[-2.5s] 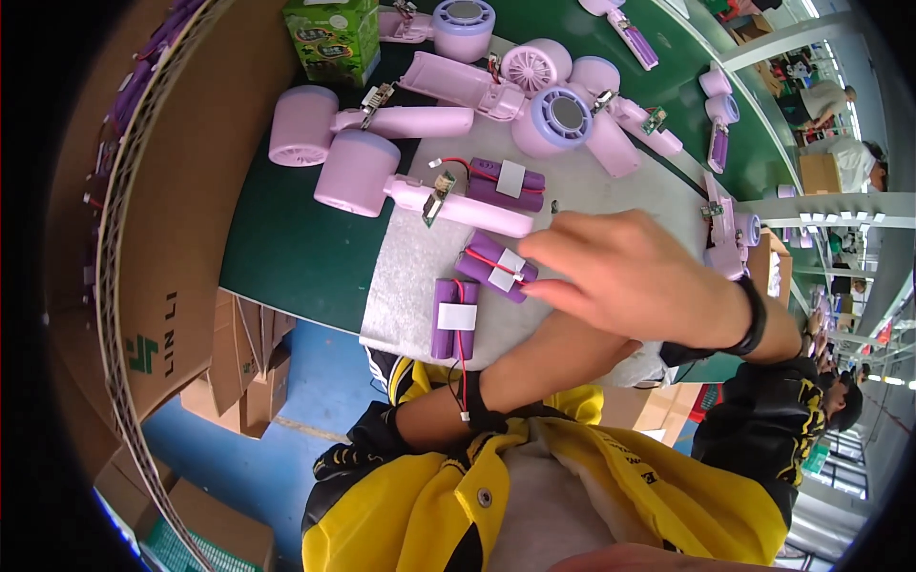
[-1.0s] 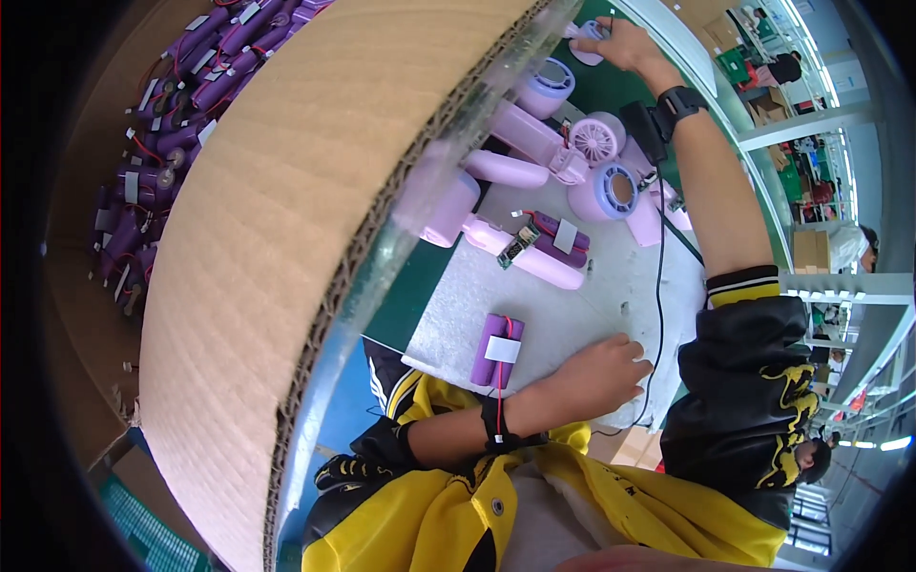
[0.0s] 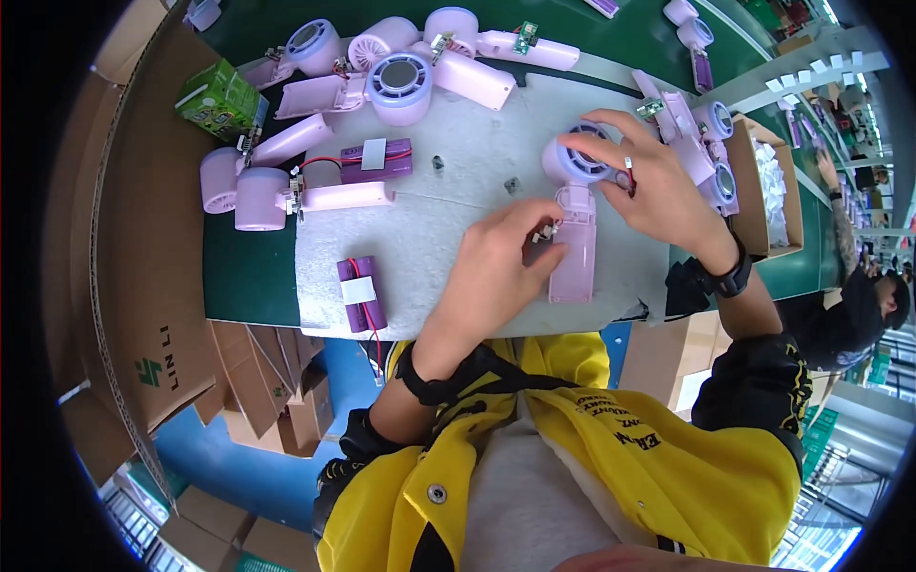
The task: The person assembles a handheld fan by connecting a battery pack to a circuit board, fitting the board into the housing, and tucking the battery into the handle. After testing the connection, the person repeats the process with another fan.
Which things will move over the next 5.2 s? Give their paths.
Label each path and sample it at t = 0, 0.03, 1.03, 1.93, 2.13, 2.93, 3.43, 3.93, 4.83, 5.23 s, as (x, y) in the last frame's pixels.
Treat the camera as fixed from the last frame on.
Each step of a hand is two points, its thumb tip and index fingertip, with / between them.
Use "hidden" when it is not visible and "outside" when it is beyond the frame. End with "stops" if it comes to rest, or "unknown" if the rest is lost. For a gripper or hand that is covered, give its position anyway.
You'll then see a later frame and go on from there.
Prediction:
purple battery pack: hidden hidden hidden hidden hidden (592, 239) (605, 222) (604, 227) (607, 243) (611, 245)
small green circuit board: (545, 232) (546, 232) (551, 252) (539, 232) (536, 231) (543, 238) (541, 226) (534, 240) (540, 234) (542, 231)
left hand: (568, 250)/(559, 219) (566, 249)/(556, 219) (547, 272)/(560, 232) (534, 261)/(559, 236) (531, 261)/(547, 233) (568, 273)/(553, 248) (546, 251)/(544, 244) (539, 275)/(546, 231) (540, 268)/(539, 223) (542, 264)/(544, 223)
right hand: (608, 184)/(570, 149) (606, 186)/(570, 150) (574, 251)/(577, 231) (569, 268)/(565, 250) (570, 267)/(568, 245) (570, 258)/(560, 217) (566, 261)/(565, 241) (571, 261)/(567, 250) (581, 262)/(576, 251) (582, 262)/(578, 248)

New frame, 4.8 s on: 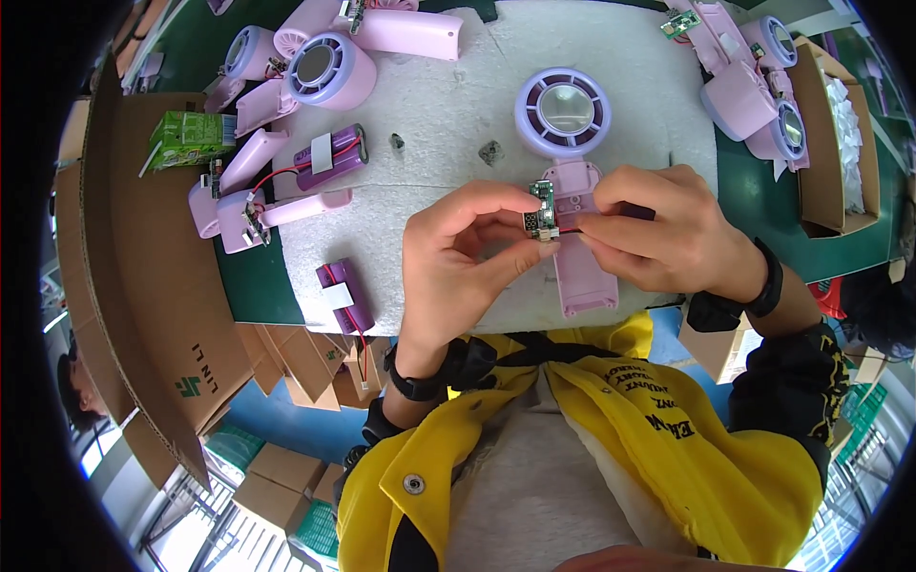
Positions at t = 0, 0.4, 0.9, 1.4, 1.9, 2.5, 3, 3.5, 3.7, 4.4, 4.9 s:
purple battery pack: (630, 214) (635, 217) (620, 220) (622, 250) (625, 230) (625, 233) (624, 234) (642, 231) (651, 231) (651, 234) (651, 223)
small green circuit board: (541, 210) (541, 208) (544, 219) (561, 223) (566, 213) (577, 218) (580, 215) (580, 206) stops
left hand: (545, 249)/(536, 198) (546, 245)/(539, 200) (543, 254)/(538, 209) (545, 253)/(561, 207) (538, 244)/(548, 195) (540, 245)/(556, 211) (545, 239)/(557, 210) (540, 236)/(558, 197) (558, 241)/(569, 187) (549, 231)/(574, 176) (546, 215)/(574, 176)
right hand: (600, 236)/(588, 228) (602, 235)/(590, 225) (595, 243)/(586, 237) (583, 252)/(571, 233) (576, 238)/(566, 193) (580, 240)/(567, 198) (579, 235)/(566, 192) (592, 219)/(579, 184) (601, 215)/(595, 187) (605, 218)/(591, 191) (603, 208)/(592, 179)

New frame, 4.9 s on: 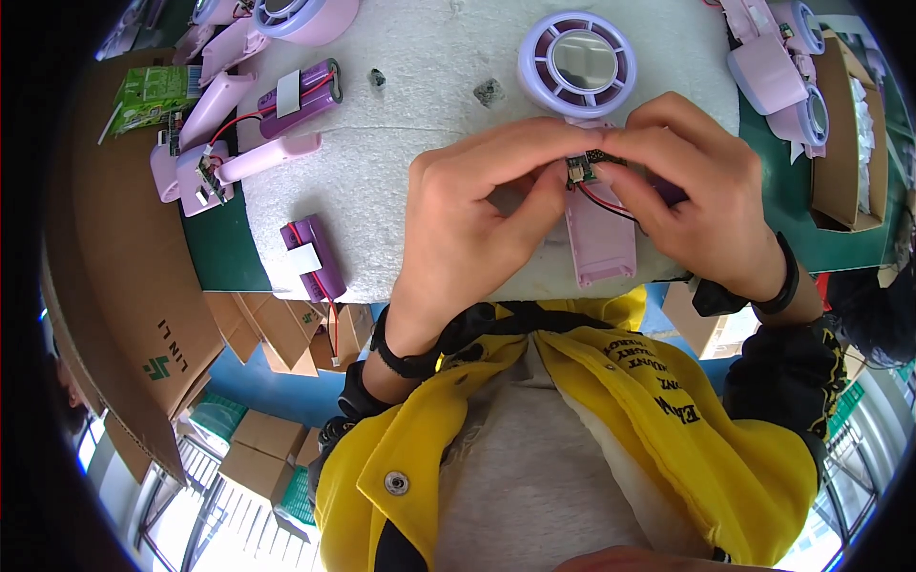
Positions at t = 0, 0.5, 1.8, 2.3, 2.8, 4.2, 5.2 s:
purple battery pack: (666, 190) (657, 196) (640, 163) (638, 172) (639, 165) (658, 248) (588, 225)
pink handheld fan: (585, 129) (571, 130) (554, 118) (566, 127) (561, 125) (564, 115) (567, 115)
small green circuit board: (591, 164) (586, 166) (574, 152) (584, 160) (576, 154) (581, 147) (587, 151)
left hand: (546, 172)/(582, 130) (530, 171)/(576, 144) (532, 185)/(571, 131) (555, 192)/(589, 141) (552, 180)/(583, 131) stops
right hand: (612, 169)/(603, 135) (623, 214)/(612, 160) (679, 185)/(679, 170) (678, 203)/(675, 189) (679, 189)/(683, 177) (684, 328)/(620, 174) (610, 273)/(592, 201)

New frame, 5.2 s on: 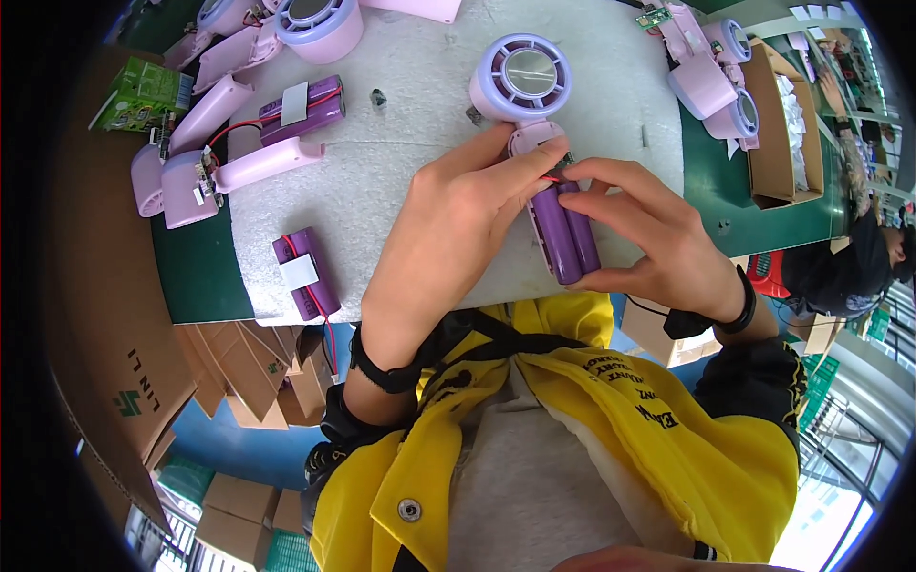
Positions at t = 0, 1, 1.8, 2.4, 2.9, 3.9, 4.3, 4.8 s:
purple battery pack: (565, 232) (581, 227) (568, 238) (582, 239) outside outside hidden hidden
pink handheld fan: (535, 137) (557, 143) (549, 154) (568, 162) outside outside outside hidden
small green circuit board: (561, 163) hidden hidden (588, 180) hidden hidden hidden hidden
purple battery pack: (305, 273) (305, 273) (305, 273) (305, 273) (305, 273) (338, 249) outside outside
left hand: (532, 186)/(562, 139) (548, 195)/(576, 147) (556, 245)/(569, 158) (569, 247)/(582, 169) (595, 227)/(603, 161) (573, 230)/(582, 179) (587, 227)/(593, 198) (607, 236)/(612, 208)
right hand: (587, 277)/(569, 207) (596, 270)/(619, 238) (573, 225)/(564, 189) (570, 268)/(577, 194) outside (398, 278)/(359, 271) outside outside

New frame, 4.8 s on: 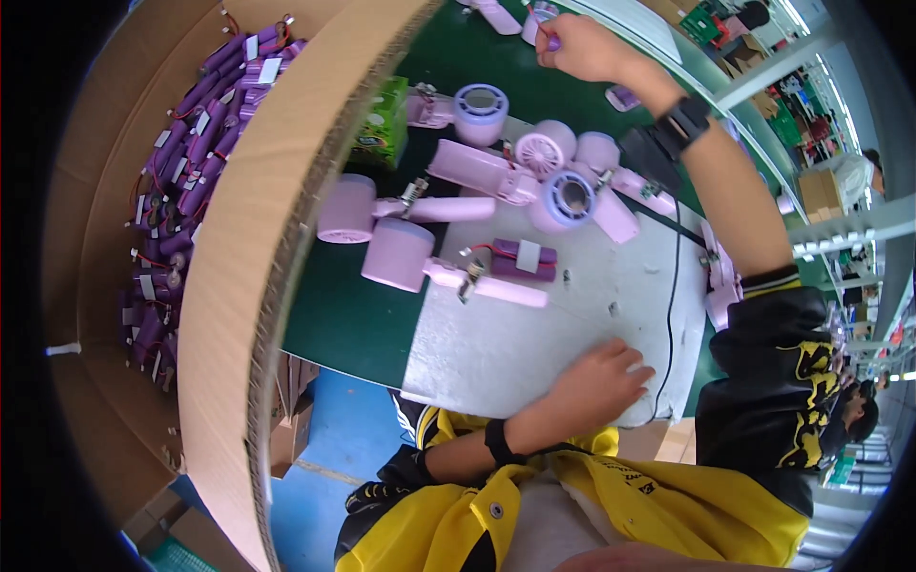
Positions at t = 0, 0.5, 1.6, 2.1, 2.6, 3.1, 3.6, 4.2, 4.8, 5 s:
purple battery pack: (552, 43) hidden (660, 360) (651, 361) (651, 362) (650, 362) (650, 366) (656, 357) (662, 348) (666, 347)
pink handheld fan: (538, 20) hidden (682, 345) (675, 327) (670, 325) (674, 325) (681, 326) (674, 326) (681, 333) (682, 332)
small green circuit board: hidden hidden (600, 359) (595, 350) (596, 357) (603, 354) (609, 356) (616, 335) stops
left hand: (637, 390)/(646, 372) (648, 408)/(652, 390) (606, 372)/(613, 339) (598, 365)/(608, 333) (586, 366)/(605, 346) (587, 363)/(618, 347) (602, 368)/(630, 350) (598, 361)/(619, 346) (618, 367)/(614, 356) (615, 363)/(614, 352)
right hand: (539, 56)/(540, 44) (549, 72)/(553, 60) (628, 356)/(634, 341) (613, 353)/(623, 338) (613, 352)/(621, 337) (614, 355)/(623, 345) (619, 360)/(623, 347) (622, 362)/(624, 349) (618, 366)/(626, 358) (624, 364)/(632, 356)

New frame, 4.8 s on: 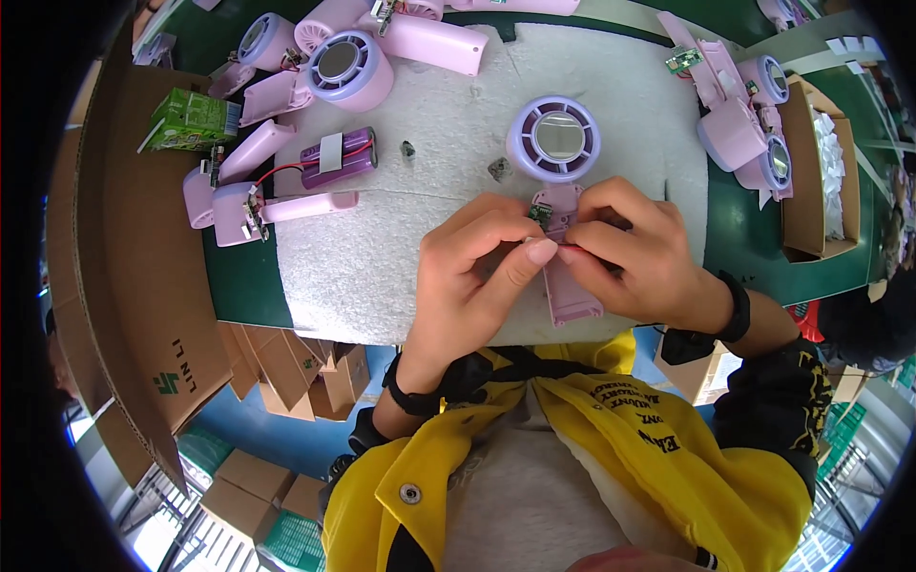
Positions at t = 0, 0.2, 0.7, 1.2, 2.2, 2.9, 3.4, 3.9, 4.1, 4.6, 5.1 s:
purple battery pack: (615, 220) (615, 220) (614, 210) (617, 250) (611, 242) (612, 238) (612, 242) (613, 233) (615, 235) (630, 237) (629, 241)
small green circuit board: (540, 217) (535, 215) (545, 219) (532, 231) (555, 226) (572, 219) (574, 222) (572, 213) (572, 213) (568, 224) (567, 225)
left hand: (550, 258)/(540, 242) (542, 253)/(539, 237) (539, 263)/(554, 238) (532, 267)/(540, 209) (540, 258)/(552, 209) (536, 245)/(549, 212) (538, 244)/(549, 216) (533, 238)/(549, 210) (533, 239)/(547, 211) (545, 250)/(563, 201) (539, 241)/(559, 192)
right hand: (570, 253)/(573, 241) (573, 250)/(573, 238) (563, 260)/(559, 242) (569, 261)/(562, 248) (568, 256)/(565, 232) (568, 241)/(568, 195) (572, 238)/(565, 192) (567, 229)/(561, 189) (571, 229)/(563, 191) (589, 232)/(581, 205) (589, 234)/(581, 208)

